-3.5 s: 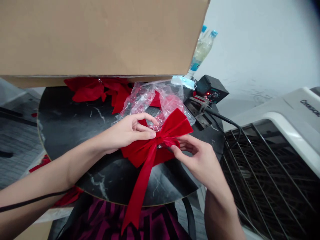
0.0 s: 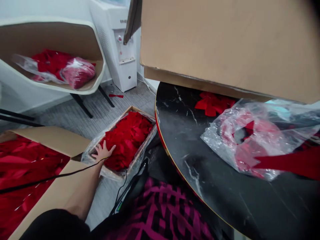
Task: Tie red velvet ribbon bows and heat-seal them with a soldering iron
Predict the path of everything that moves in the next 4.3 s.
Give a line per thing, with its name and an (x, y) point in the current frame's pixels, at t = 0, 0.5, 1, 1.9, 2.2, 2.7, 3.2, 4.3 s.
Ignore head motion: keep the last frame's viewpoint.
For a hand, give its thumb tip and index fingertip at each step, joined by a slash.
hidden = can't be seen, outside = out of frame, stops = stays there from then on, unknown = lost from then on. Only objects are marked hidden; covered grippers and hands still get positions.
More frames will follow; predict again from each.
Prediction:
red velvet bow: hidden (231, 178) (229, 145) (240, 162) (243, 161) (243, 162) (254, 161) (254, 161)
short red ribbon strip: hidden hidden hidden hidden hidden (246, 131) (294, 137) (313, 136)
clear plastic bag of ribbon pieces: (250, 139) (250, 139) (256, 135) (268, 128) (272, 128) stops
left hand: (113, 144)/(107, 140) (152, 121)/(150, 117) (234, 145)/(218, 148) (236, 158)/(234, 156) (243, 161)/(238, 151) (242, 162)/(236, 152) (306, 141)/(283, 132) (295, 136)/(299, 127)

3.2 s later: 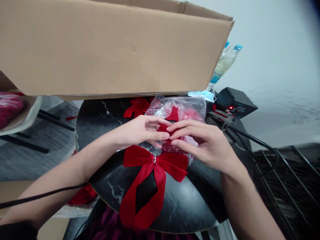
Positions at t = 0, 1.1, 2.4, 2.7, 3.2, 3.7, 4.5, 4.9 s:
red velvet bow: (154, 162) (154, 162) (164, 179) (157, 174) (159, 161) (158, 161) (161, 159) (161, 159)
short red ribbon strip: (167, 133) (178, 129) (186, 182) (182, 182) (185, 161) (161, 157) (162, 154) (163, 153)
left hand: (173, 135)/(172, 127) (168, 132)/(168, 124) (166, 189)/(159, 163) (165, 188)/(157, 154) (161, 156)/(156, 150) (164, 164)/(159, 159) (163, 158)/(158, 153) (160, 155)/(160, 150)
right hand: (175, 142)/(169, 138) (174, 136)/(174, 120) (190, 192)/(192, 193) (187, 185)/(190, 192) (195, 165)/(196, 169) (161, 162)/(162, 167) (167, 162)/(167, 158) (167, 161)/(168, 163)

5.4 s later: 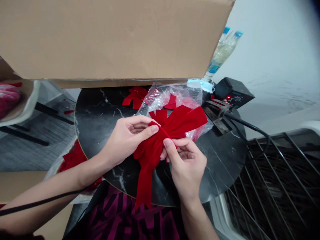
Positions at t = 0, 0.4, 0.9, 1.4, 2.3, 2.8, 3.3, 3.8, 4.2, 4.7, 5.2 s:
red velvet bow: (161, 135) (162, 134) (165, 142) (167, 136) (153, 129) (157, 137) (157, 143) (160, 146) (160, 138) (156, 126) (160, 130)
short red ribbon strip: (162, 132) (165, 131) (169, 142) (167, 138) hidden hidden hidden hidden hidden hidden hidden
left hand: (160, 130)/(159, 126) (162, 128)/(162, 123) (167, 137)/(160, 132) (164, 149)/(164, 129) (155, 131)/(154, 123) (161, 139)/(157, 138) (162, 148)/(157, 124) (163, 153)/(164, 133) (162, 145)/(161, 137) (158, 131)/(153, 119) (160, 136)/(156, 119)
right hand: (165, 139)/(167, 145) (166, 138)/(168, 142) (170, 148)/(175, 149) (173, 144)/(174, 143) (166, 212)/(151, 201) (177, 156)/(165, 153) (166, 144)/(159, 142) (161, 141)/(158, 144) (173, 149)/(170, 143) (161, 139)/(160, 134) (168, 144)/(164, 147)

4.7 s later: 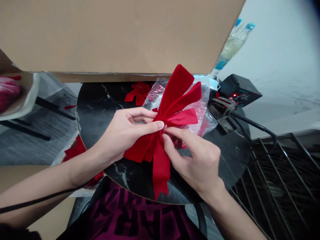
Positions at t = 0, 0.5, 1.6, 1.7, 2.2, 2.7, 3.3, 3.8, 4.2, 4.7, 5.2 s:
red velvet bow: (162, 123) (165, 128) (179, 127) (183, 127) (177, 127) (172, 128) (173, 129) (173, 129) (173, 129) (173, 128) (173, 123)
black soldering iron: (235, 115) (235, 115) (235, 115) (235, 115) (276, 124) (230, 155) (226, 155) (228, 158) (223, 159) (219, 159) (290, 137)
left hand: (164, 129)/(159, 117) (165, 134)/(161, 116) (184, 127)/(183, 125) (183, 127)/(183, 126) (178, 129)/(179, 127) (174, 129)/(175, 126) (175, 132)/(177, 127) (173, 132)/(176, 127) (174, 132)/(177, 127) (174, 131)/(176, 127) (173, 126)/(173, 121)
right hand: (167, 138)/(166, 132) (173, 143)/(168, 146) (241, 125)/(227, 131) (243, 118)/(239, 123) (253, 111)/(246, 117) (224, 151)/(227, 147) (209, 149)/(213, 145) (211, 152)/(215, 149) (205, 150)/(208, 147) (199, 153)/(203, 149) (291, 132)/(300, 140)

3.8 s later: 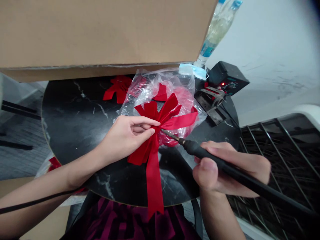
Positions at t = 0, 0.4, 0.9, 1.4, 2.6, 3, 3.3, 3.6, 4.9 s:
red velvet bow: (158, 128) (158, 128) (157, 127) (157, 122) outside hidden hidden hidden hidden
small red velvet bow: (118, 87) (118, 87) (118, 87) (118, 87) (118, 87) (118, 87) (114, 90) (91, 119) (21, 151)
black soldering iron: (215, 161) (209, 162) (205, 162) (276, 124) (220, 99) stops
left hand: (158, 131)/(161, 125) (159, 131)/(162, 125) (158, 130)/(161, 125) (156, 125)/(158, 119) outside (56, 149)/(57, 149) (30, 150)/(33, 153) (1, 138)/(6, 134) (26, 171)/(64, 146)
right hand: (197, 152)/(201, 149) (191, 151)/(193, 148) (184, 155)/(188, 151) (278, 120)/(287, 127) (205, 123)/(206, 125) (155, 118)/(152, 119) (110, 98)/(104, 98) (101, 121)/(84, 123) (149, 113)/(149, 106)

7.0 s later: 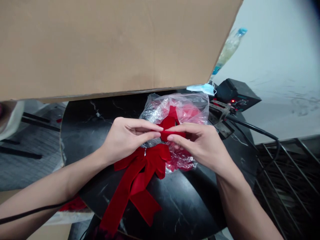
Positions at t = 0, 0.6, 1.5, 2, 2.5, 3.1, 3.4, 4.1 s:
small red velvet bow: (145, 155) (147, 167) (170, 153) (176, 161) (173, 160) (176, 162) (176, 162) (179, 162)
short red ribbon strip: (171, 135) (169, 191) (247, 169) (179, 162) (178, 160) (180, 160) (182, 159) (184, 158)
left hand: (162, 134)/(164, 129) (150, 169)/(151, 159) (171, 153)/(176, 150) (180, 166)/(173, 164) (176, 159)/(173, 153) (180, 155)/(174, 153) (181, 157)/(176, 152) (183, 152)/(176, 148)
right hand: (167, 137)/(165, 133) (165, 193)/(163, 197) (226, 176)/(228, 177) (179, 166)/(177, 173) (178, 172)/(179, 161) (182, 171)/(185, 168) (183, 169)/(187, 169) (188, 170)/(192, 170)

